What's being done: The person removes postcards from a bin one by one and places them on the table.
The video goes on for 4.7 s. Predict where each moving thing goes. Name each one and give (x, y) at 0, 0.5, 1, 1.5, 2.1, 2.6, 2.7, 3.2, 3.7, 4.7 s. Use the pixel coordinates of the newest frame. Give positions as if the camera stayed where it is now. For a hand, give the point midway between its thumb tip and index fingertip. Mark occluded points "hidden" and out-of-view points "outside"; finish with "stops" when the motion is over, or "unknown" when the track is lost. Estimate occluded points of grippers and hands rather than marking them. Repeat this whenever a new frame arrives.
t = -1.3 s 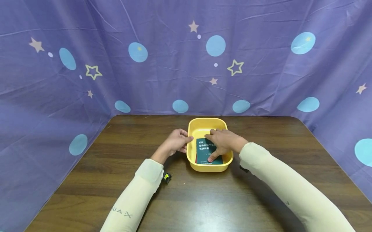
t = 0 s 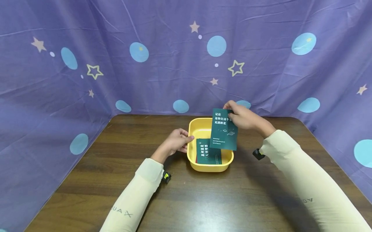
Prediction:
teal postcard with three text lines and planet drawing: (224, 130) (243, 130) (250, 140) (246, 149) (245, 150) (240, 150) stops
right hand: (222, 111) (241, 112) (245, 129) (241, 139) (240, 142) (233, 132) (231, 127) (212, 124) (202, 135) (204, 146)

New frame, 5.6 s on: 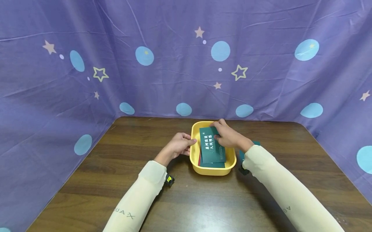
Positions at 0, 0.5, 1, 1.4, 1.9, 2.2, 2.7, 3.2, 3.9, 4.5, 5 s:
teal postcard with two text lines and small star: (212, 144) (214, 142) (219, 131) (229, 129) (245, 131) (253, 137) (253, 149) stops
right hand: (207, 131) (211, 125) (219, 114) (230, 112) (244, 114) (251, 121) (246, 134) (243, 142) (243, 145) (234, 126) (218, 127)

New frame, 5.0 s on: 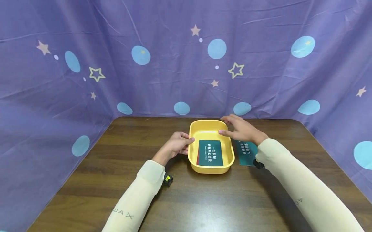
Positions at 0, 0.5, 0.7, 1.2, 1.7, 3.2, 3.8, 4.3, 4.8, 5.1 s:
teal postcard with two text lines and English subtitle: (210, 153) (210, 153) (210, 153) (210, 153) (210, 151) (216, 142) (225, 130) (249, 119) (253, 131) (252, 139)
right hand: (216, 126) (206, 135) (205, 140) (205, 150) (203, 147) (215, 126) (228, 112) (255, 103) (258, 113) (252, 123)

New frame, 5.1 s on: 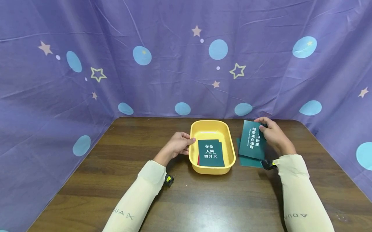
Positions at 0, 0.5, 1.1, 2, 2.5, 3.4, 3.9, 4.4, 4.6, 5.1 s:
teal postcard with two text lines and English subtitle: (253, 140) (251, 148) (250, 152) stops
right hand: (254, 124) (246, 134) (245, 141) (239, 129) (222, 125) (205, 139) (204, 146) (204, 149) stops

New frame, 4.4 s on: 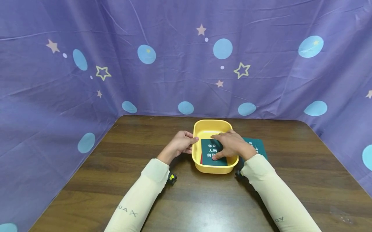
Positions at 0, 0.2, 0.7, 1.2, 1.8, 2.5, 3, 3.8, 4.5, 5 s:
teal postcard reading 你是人间四月天: (214, 152) (214, 152) (214, 152) (214, 150) (215, 150) (216, 147) (224, 137) (257, 126) (261, 142) (258, 148)
right hand: (207, 148) (207, 148) (208, 148) (208, 145) (209, 141) (215, 131) (225, 120) (262, 109) (263, 125) (255, 135)

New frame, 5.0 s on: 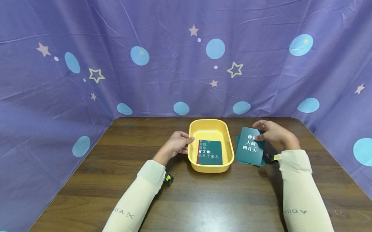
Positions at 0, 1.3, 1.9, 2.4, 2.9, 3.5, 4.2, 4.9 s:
right hand: (250, 133) (244, 139) (243, 139) (235, 129) (216, 126) (204, 136) (203, 145) (203, 147)

